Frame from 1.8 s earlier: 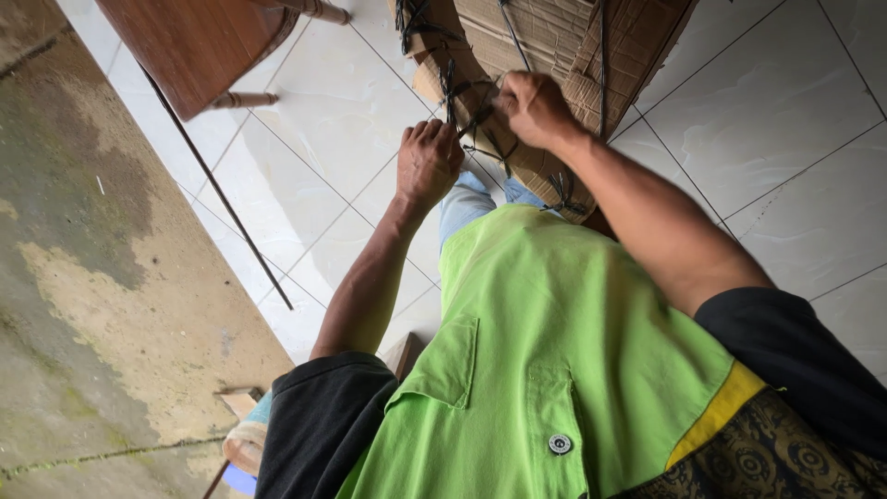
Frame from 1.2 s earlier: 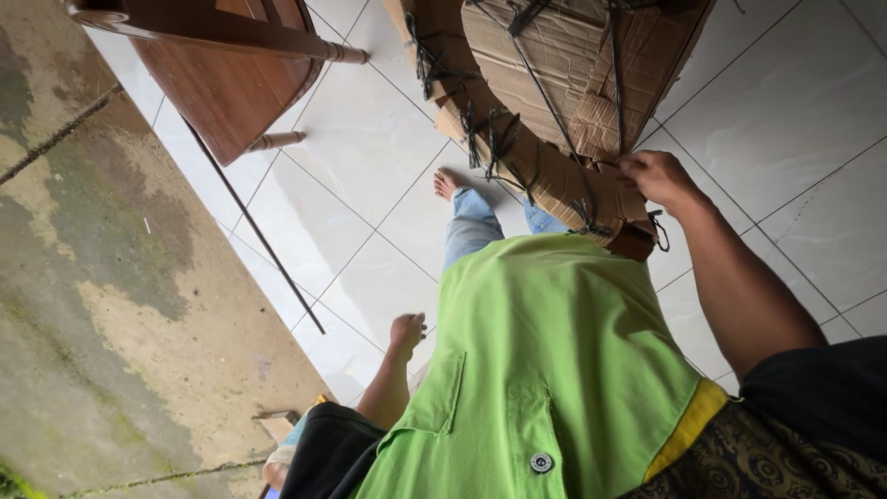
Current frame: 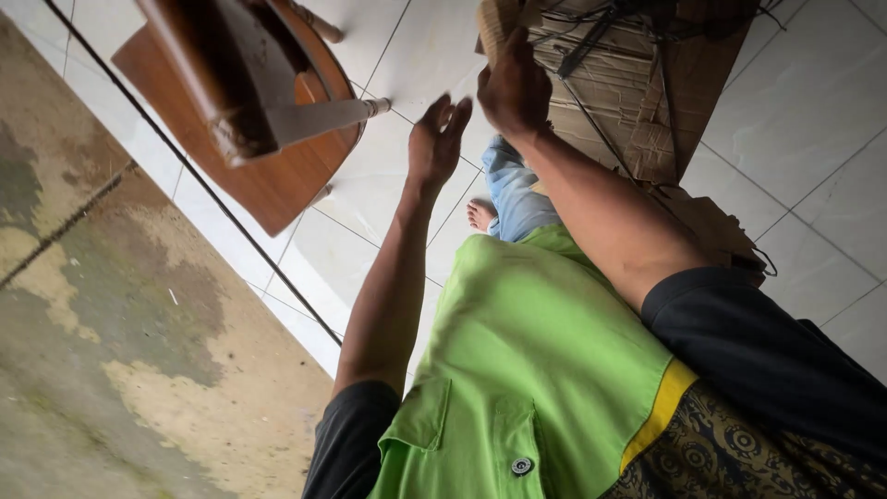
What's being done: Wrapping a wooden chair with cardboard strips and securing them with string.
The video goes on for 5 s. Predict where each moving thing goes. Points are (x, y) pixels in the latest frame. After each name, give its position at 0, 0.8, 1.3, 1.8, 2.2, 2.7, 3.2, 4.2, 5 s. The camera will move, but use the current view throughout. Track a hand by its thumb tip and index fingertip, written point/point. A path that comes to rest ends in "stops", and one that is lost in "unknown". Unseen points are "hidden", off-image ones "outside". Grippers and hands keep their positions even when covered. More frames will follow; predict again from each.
black plastic string: hidden hidden (562, 31) outside (534, 16) (651, 52) (670, 66) (588, 28) (583, 90)
left hand: (465, 108)/(448, 103) (518, 28)/(497, 52) (498, 48)/(485, 57) outside/(464, 1) outside outside outside outside (453, 89)/(456, 90)
right hand: (488, 66)/(518, 32) (530, 65)/(522, 66) (552, 35)/(552, 32) outside (539, 118)/(542, 98) (728, 190)/(759, 174) (759, 228)/(779, 204) (713, 37)/(700, 35) (526, 85)/(523, 98)

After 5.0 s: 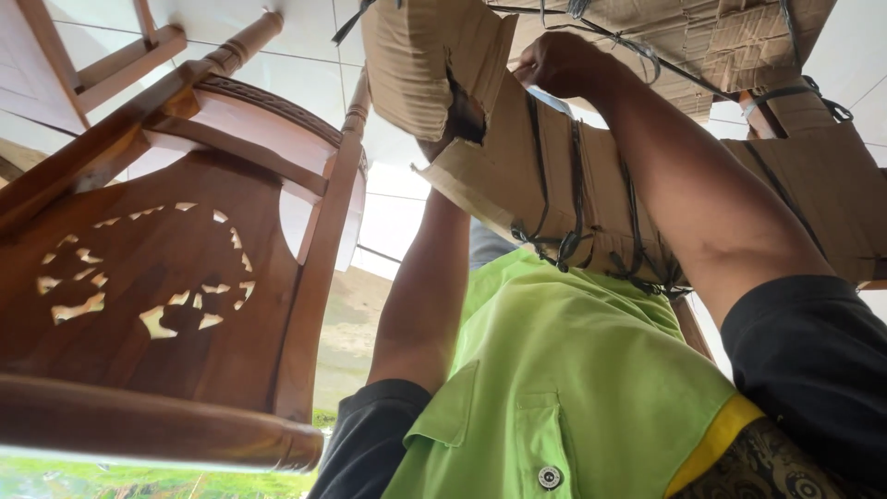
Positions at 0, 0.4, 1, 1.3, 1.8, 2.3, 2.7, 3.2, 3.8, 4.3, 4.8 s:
black plastic string: (610, 44) (520, 102) (483, 183) (483, 199) (486, 167) (444, 183) (451, 213) (462, 169) (467, 163) (474, 191) (444, 221)
left hand: (431, 126)/(436, 120) (363, 240)/(386, 229) (483, 196)/(503, 170) (470, 220)/(485, 222) (455, 163)/(466, 182) (439, 166)/(467, 184) (392, 200)/(405, 175) (469, 192)/(463, 187) (418, 191)/(419, 195) (407, 220)/(428, 214) (474, 184)/(478, 174)
right hand: (523, 77)/(524, 85) (655, 67)/(649, 82) (470, 242)/(477, 236) (497, 209)/(497, 193) (536, 190)/(495, 139) (457, 208)/(438, 189) (471, 205)/(478, 200) (465, 173)/(474, 166) (512, 141)/(524, 138) (620, 146)/(632, 156) (428, 291)/(459, 294)

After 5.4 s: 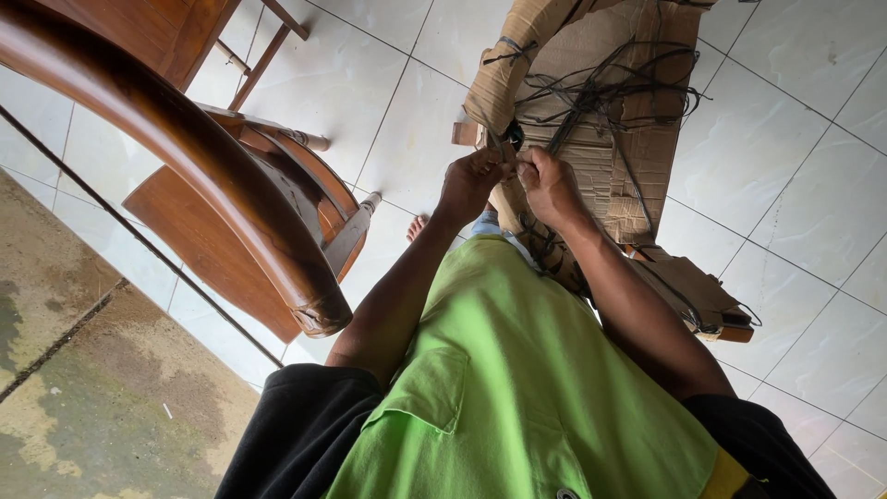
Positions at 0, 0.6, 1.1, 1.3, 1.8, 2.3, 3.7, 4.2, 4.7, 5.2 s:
black plastic string: (507, 162) (505, 153) (505, 161) (503, 171) (496, 171) (502, 174) (520, 58) stops
left hand: (511, 168)/(510, 162) (506, 158)/(503, 158) (497, 180)/(494, 151) (495, 178)/(495, 154) (493, 185)/(498, 171) (472, 183)/(470, 186) (527, 84)/(493, 46) (521, 92)/(490, 49) outside (565, 6)/outside
right hand: (514, 166)/(507, 162) (503, 169)/(506, 174) (506, 166)/(502, 167) (499, 177)/(504, 178) (501, 168)/(498, 174) (532, 165)/(532, 167) (529, 205)/(536, 171) (529, 206)/(535, 174) (568, 142)/(563, 142) (516, 100)/(511, 108)

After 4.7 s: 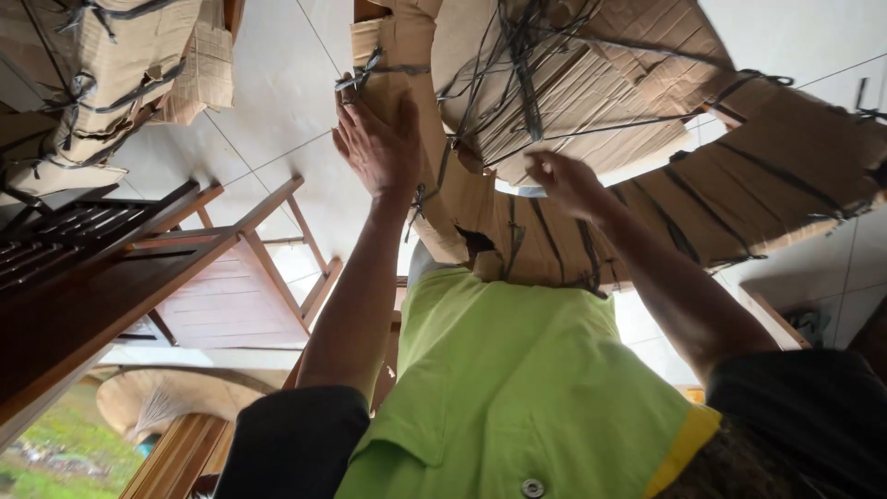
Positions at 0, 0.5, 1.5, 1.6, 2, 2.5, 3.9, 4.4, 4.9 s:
black plastic string: hidden (470, 107) (453, 159) (466, 161) (499, 164) (482, 174) (450, 125) (438, 114) (419, 132)
left hand: (410, 95)/(347, 84) (409, 108)/(354, 95) (304, 65)/(352, 104) (271, 69)/(325, 103) (247, 113)/(313, 124) (438, 218)/(454, 199) (391, 103)/(390, 104) (296, 117)/(315, 124) (390, 125)/(394, 125)
right hand: (529, 168)/(527, 154) (461, 112)/(465, 112) (529, 216)/(527, 184) (549, 207)/(548, 178) (617, 212)/(623, 187) (498, 208)/(539, 136) (454, 114)/(458, 131) (529, 131)/(528, 143) (450, 160)/(447, 165)

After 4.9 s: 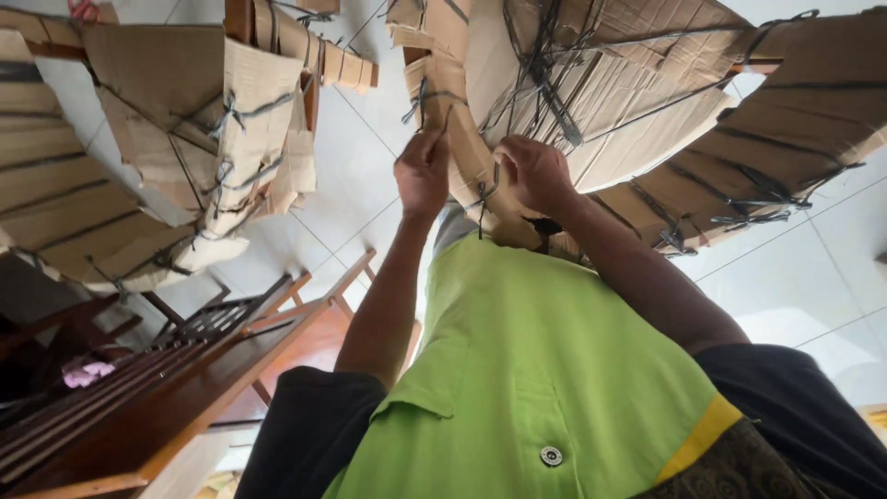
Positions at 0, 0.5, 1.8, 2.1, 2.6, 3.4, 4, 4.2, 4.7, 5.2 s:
black plastic string: (471, 139) (454, 138) (402, 161) (413, 157) (490, 140) (625, 95) (866, 165) (838, 197) (615, 176) (500, 149)
left hand: (446, 137)/(449, 137) (448, 134)/(452, 135) (366, 132)/(375, 132) (326, 151)/(340, 149) (354, 136)/(366, 141) (394, 138)/(398, 133) (428, 142)/(427, 138) (430, 138)/(427, 133) (527, 166)/(523, 124) (442, 150)/(458, 182)
right hand: (503, 159)/(502, 164) (466, 143)/(467, 150) (410, 190)/(407, 177) (487, 158)/(485, 168) (619, 135)/(612, 152) (777, 112)/(766, 130) (842, 222)/(847, 208) (782, 248)/(784, 243) (645, 215)/(629, 194) (554, 132)/(544, 139)

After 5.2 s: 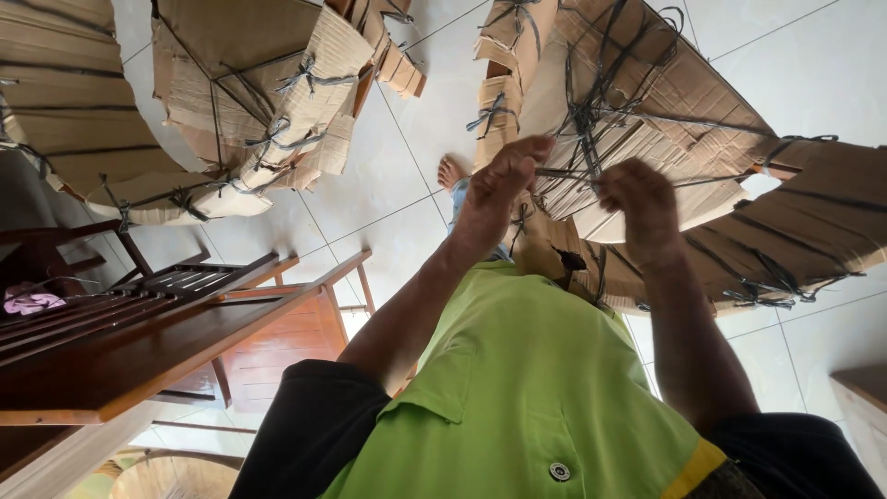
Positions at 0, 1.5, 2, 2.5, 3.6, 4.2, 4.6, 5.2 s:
black plastic string: hidden hidden hidden (589, 162) (691, 79) (568, 142) (556, 183) (529, 167)
left hand: (527, 157)/(529, 192) outside (499, 53)/(458, 13) (504, 67)/(475, 40) (511, 66)/(459, 23) (508, 99)/(519, 110) (457, 161)/(462, 169) (459, 168)/(464, 167)
right hand: (614, 173)/(602, 177) (542, 150)/(538, 147) (529, 176)/(523, 174) (587, 177)/(582, 184) (655, 115)/(646, 119) (620, 170)/(612, 176) (589, 172)/(584, 181) (538, 165)/(541, 178)

